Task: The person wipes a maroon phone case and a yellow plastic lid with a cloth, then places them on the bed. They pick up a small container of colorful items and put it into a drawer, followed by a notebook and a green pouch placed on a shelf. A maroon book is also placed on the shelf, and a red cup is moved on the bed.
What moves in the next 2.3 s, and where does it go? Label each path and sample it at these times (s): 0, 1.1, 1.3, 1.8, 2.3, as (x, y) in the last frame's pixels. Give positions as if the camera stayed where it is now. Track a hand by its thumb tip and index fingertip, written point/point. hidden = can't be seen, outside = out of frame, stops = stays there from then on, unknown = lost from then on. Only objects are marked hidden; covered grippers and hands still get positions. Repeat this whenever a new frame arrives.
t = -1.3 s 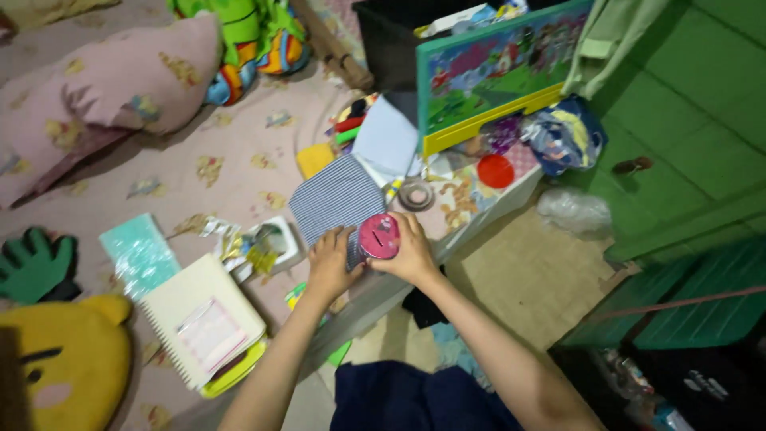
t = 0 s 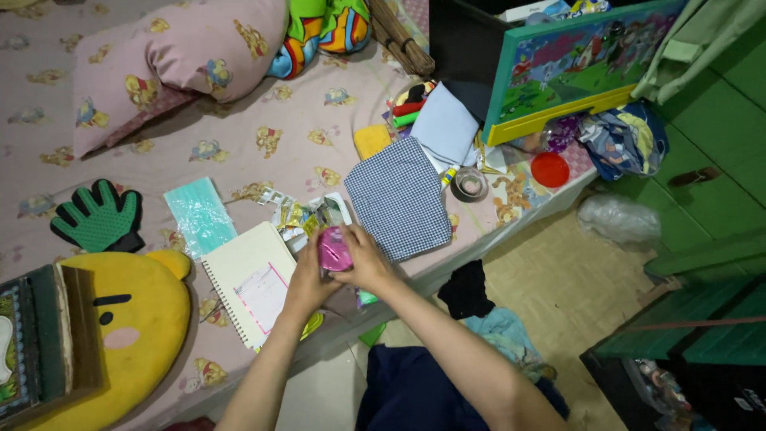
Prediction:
small clear container with pink lid: (334, 250) (313, 248) (313, 248) (313, 248) hidden
left hand: (342, 284)/(318, 228) (449, 227)/(450, 204) (488, 217)/(494, 193) (499, 145)/(469, 143) (490, 140)/(506, 150)
right hand: (337, 277)/(341, 226) (535, 214)/(540, 199) (555, 204)/(561, 186) (543, 175)/(552, 161) (538, 162)/(533, 163)

